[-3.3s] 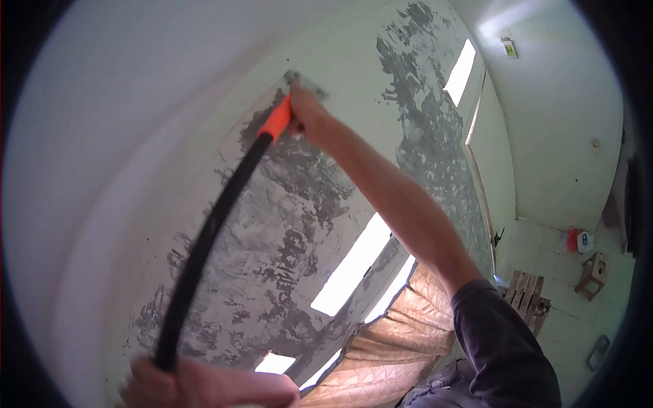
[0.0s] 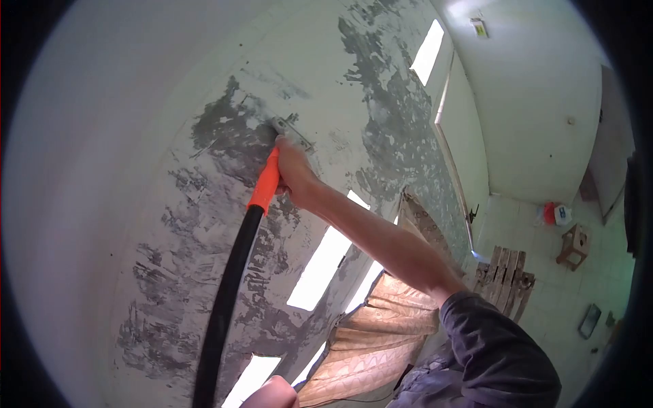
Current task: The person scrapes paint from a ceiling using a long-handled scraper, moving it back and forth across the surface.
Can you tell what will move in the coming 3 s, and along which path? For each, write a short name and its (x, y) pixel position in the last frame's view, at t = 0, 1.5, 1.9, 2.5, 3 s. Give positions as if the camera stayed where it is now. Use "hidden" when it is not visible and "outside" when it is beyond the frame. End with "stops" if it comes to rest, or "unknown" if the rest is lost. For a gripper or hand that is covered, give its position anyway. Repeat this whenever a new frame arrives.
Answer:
long-handled orange and black scraper: hidden hidden hidden (280, 246) (355, 229)

